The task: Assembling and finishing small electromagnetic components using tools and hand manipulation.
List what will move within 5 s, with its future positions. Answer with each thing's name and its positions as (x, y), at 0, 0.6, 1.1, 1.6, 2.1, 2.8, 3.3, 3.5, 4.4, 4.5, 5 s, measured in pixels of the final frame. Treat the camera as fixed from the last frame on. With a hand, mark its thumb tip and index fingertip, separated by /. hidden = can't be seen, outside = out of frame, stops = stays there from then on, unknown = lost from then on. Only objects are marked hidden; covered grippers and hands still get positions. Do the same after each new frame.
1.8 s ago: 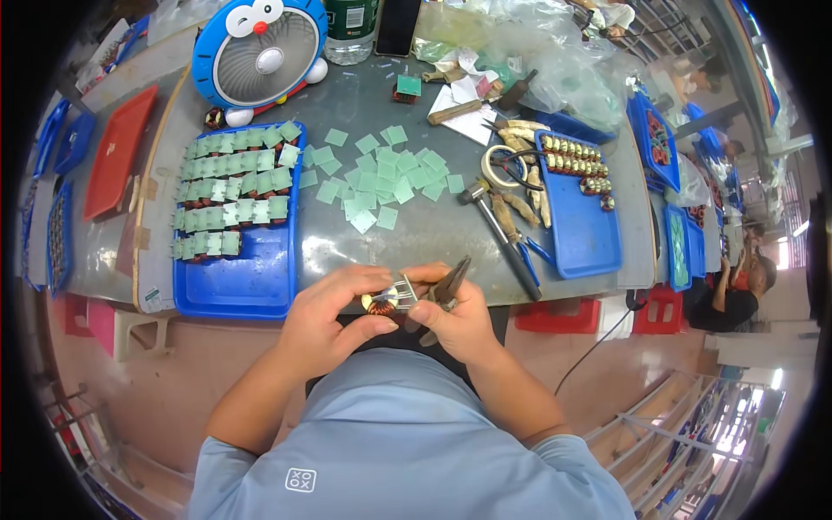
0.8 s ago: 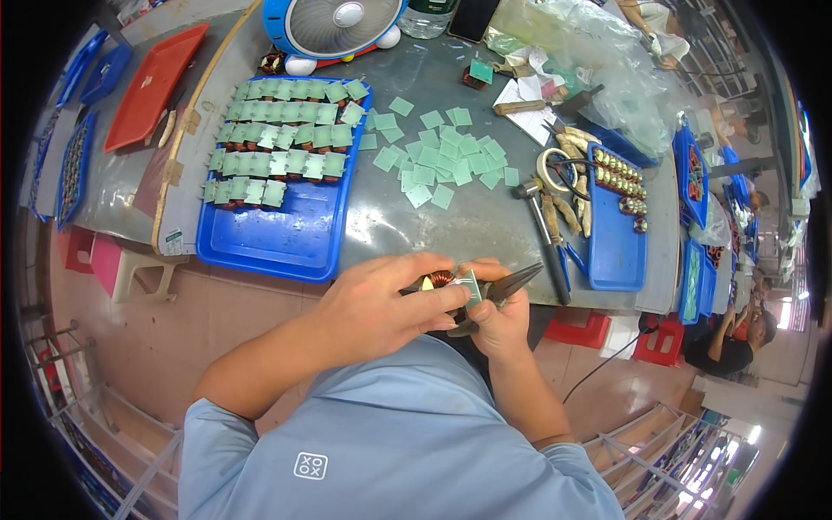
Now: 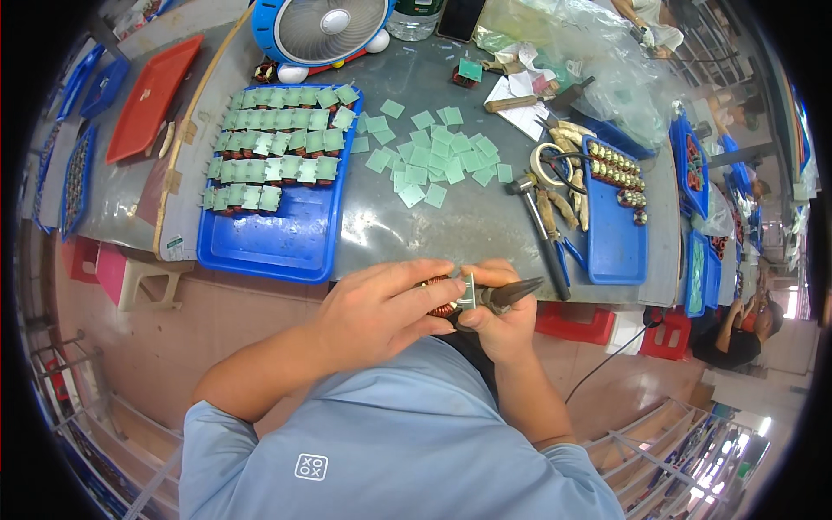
copper coil inductor with green base plate: (449, 295) (444, 290) (415, 282) (394, 263) (401, 261) (426, 272) (442, 276) (441, 278) (433, 272) stops
pliers with wrapped handles: (501, 296) (493, 295) (468, 292) (487, 272) (502, 260) (483, 282) (501, 280) (498, 280) (494, 272) (491, 271) (488, 262)
left hand: (446, 334)/(454, 289) (435, 324)/(451, 283) (402, 254)/(419, 267) (399, 295)/(396, 244) (405, 288)/(400, 240) (427, 297)/(426, 251) (433, 306)/(442, 257) (433, 306)/(440, 260) (424, 302)/(430, 256) (423, 301)/(427, 254) (416, 304)/(421, 255)
right hand: (456, 322)/(468, 272) (451, 317)/(462, 271) (429, 306)/(439, 258) (450, 278)/(459, 243) (477, 256)/(492, 239) (442, 299)/(444, 248) (450, 297)/(460, 248) (451, 299)/(458, 250) (447, 289)/(454, 242) (445, 286)/(451, 241) (446, 282)/(450, 235)

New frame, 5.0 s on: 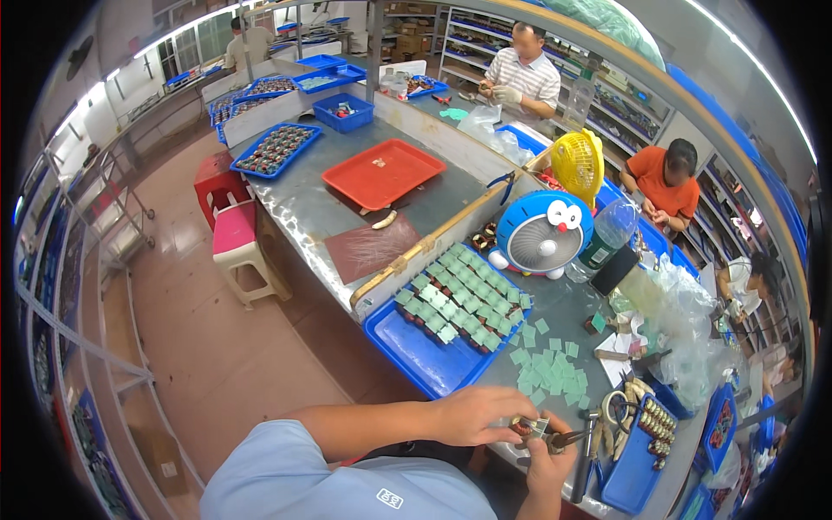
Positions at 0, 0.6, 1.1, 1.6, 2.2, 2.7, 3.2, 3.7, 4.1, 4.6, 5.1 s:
copper coil inductor with green base plate: (529, 428) (525, 424) (535, 443) (537, 446) (534, 446) (535, 454) (540, 444) (533, 449) (532, 447) (533, 438) (530, 440)
pliers with wrapped handles: (558, 441) (554, 439) (560, 459) (559, 468) (558, 467) (562, 467) (565, 466) (558, 469) (557, 469) (560, 463) (555, 456)
left hand: (515, 441)/(535, 415) (515, 441)/(534, 413) (523, 451)/(547, 432) (523, 458)/(552, 443) (521, 459)/(551, 445) (520, 464)/(545, 444) (520, 462)/(546, 452) (513, 468)/(537, 460) (511, 468)/(535, 458) (519, 455)/(539, 444) (531, 432)/(527, 433)
right hand: (528, 441)/(542, 417) (526, 442)/(541, 418) (530, 455)/(546, 434) (532, 464)/(547, 445) (533, 467)/(544, 448) (534, 467)/(549, 446) (535, 468)/(550, 445) (525, 474)/(543, 450) (522, 471)/(544, 448) (523, 461)/(547, 439) (517, 456)/(545, 430)

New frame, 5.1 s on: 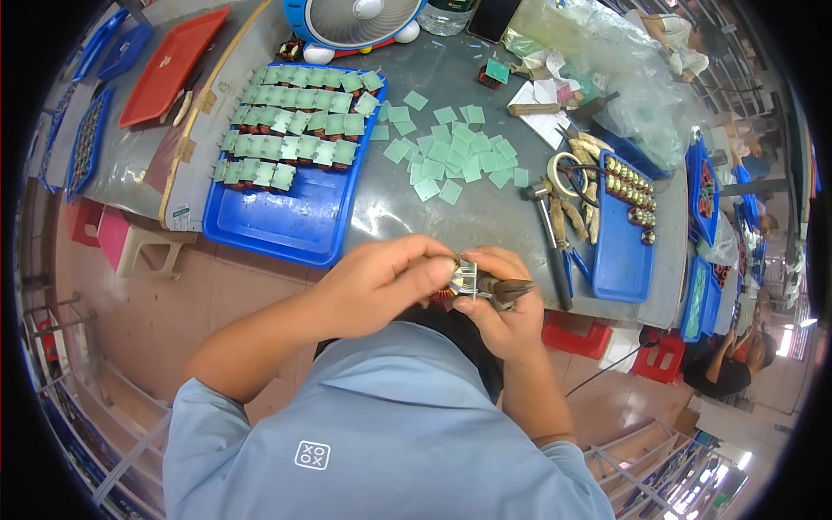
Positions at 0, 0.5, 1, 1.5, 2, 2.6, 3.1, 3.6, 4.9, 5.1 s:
copper coil inductor with green base plate: (455, 281) (462, 289) (464, 295) (469, 288) (431, 282) (452, 269) (443, 270) (447, 306) (406, 315) (419, 294)
pliers with wrapped handles: (503, 291) (518, 292) (518, 293) (505, 289) (476, 288) (512, 281) (494, 286) (499, 320) (442, 352) (457, 336)
left hand: (445, 274)/(448, 268) (446, 325)/(475, 283) (448, 330)/(473, 276) (448, 317)/(471, 273) (429, 314)/(441, 273) (447, 293)/(453, 252) (437, 286)/(440, 247) (435, 339)/(455, 281) (391, 293)/(404, 292) (408, 271)/(413, 292)
right hand: (450, 307)/(472, 257) (468, 320)/(480, 268) (469, 318)/(485, 265) (463, 307)/(473, 268) (444, 302)/(446, 263) (475, 289)/(482, 241) (455, 299)/(461, 251) (453, 328)/(474, 271) (395, 336)/(429, 297) (408, 321)/(449, 286)

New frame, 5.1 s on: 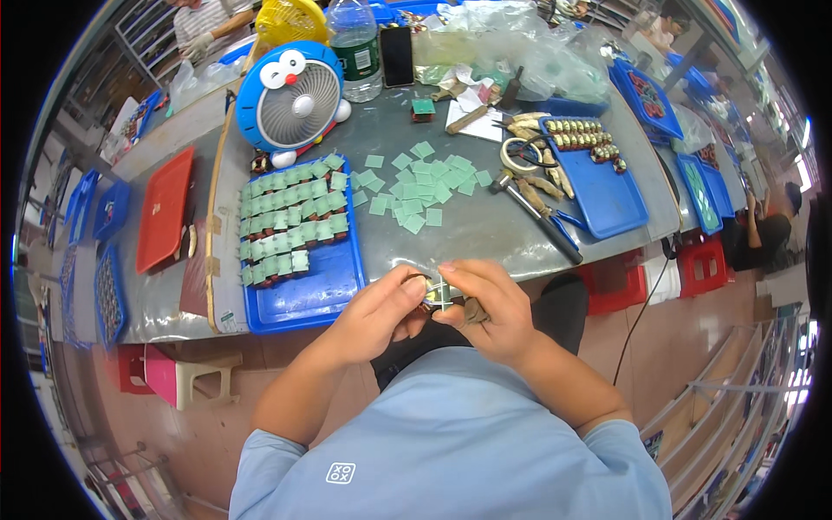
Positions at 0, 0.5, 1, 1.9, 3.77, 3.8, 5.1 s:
copper coil inductor with green base plate: (433, 292) (452, 296) (439, 298) (418, 266) stops
pliers with wrapped handles: (474, 309) (495, 307) (479, 300) (467, 290) (455, 289) stops
left hand: (417, 279)/(431, 297) (443, 283)/(448, 299) (430, 284)/(437, 299) (400, 264)/(419, 263) (434, 285)/(418, 258) (429, 281)/(420, 261) (424, 268)/(418, 267)
right hand: (435, 317)/(447, 272) (450, 324)/(461, 277) (444, 321)/(443, 275) (461, 314)/(456, 279) (445, 312)/(446, 288) (445, 311)/(447, 288) (450, 316)/(451, 297)

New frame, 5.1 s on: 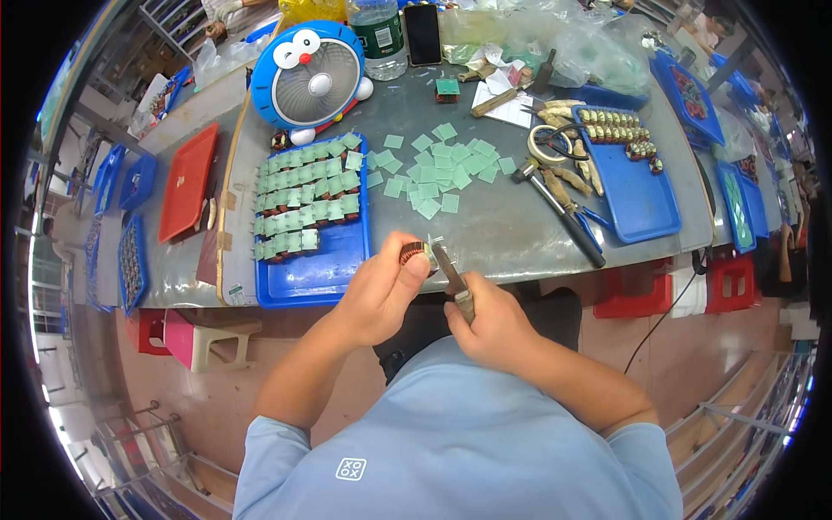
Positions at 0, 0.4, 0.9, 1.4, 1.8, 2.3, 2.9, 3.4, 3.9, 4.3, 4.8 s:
copper coil inductor with green base plate: (417, 256) (421, 262) (416, 247) (410, 239) (430, 264) (452, 291) (453, 289) (442, 278) (435, 275) stops
pliers with wrapped handles: (456, 285) (464, 295) (455, 279) (450, 256) (489, 277) (503, 286) (499, 296) (526, 277) (475, 293) stops
left hand: (423, 258)/(421, 255) (423, 256)/(430, 264) (425, 245)/(422, 247) (403, 231)/(418, 240) (427, 280)/(434, 243) (459, 313)/(455, 266) (460, 312)/(453, 266) (460, 305)/(443, 256) (462, 301)/(437, 251) (445, 280)/(438, 271) (440, 280)/(431, 277)
right hand: (452, 309)/(455, 289) (457, 335)/(457, 317) (449, 307)/(461, 292) (455, 278)/(464, 258) (474, 290)/(487, 252) (500, 291)/(495, 256) (497, 305)/(493, 263) (503, 304)/(502, 272) (465, 321)/(465, 277) (465, 317)/(467, 284) (461, 314)/(465, 302)

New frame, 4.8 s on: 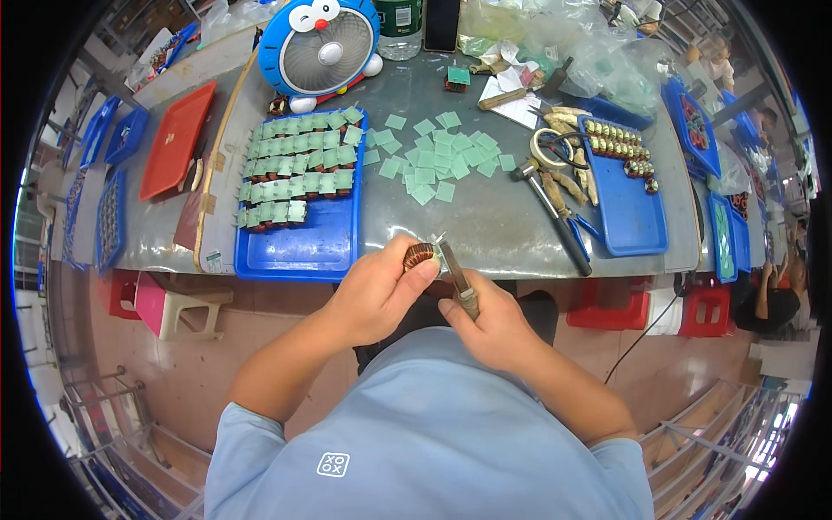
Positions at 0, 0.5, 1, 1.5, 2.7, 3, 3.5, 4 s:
copper coil inductor with green base plate: (422, 257) (419, 255) (412, 245) (415, 242) (414, 213) (428, 226) (444, 236) (433, 230)
pliers with wrapped handles: (462, 285) (460, 290) (449, 277) (456, 270) (479, 260) (470, 260) (479, 270) (469, 268)
left hand: (432, 268)/(421, 264) (427, 260)/(421, 267) (421, 250)/(412, 256) (421, 247)/(413, 244) (415, 214)/(422, 216) (434, 231)/(431, 226) (452, 247)/(439, 241) (444, 236)/(435, 234)
right hand: (447, 305)/(452, 293) (447, 333)/(446, 324) (441, 308)/(444, 287) (447, 292)/(452, 273) (461, 280)/(472, 245) (452, 283)/(459, 244) (465, 295)/(468, 279) (451, 300)/(458, 279)

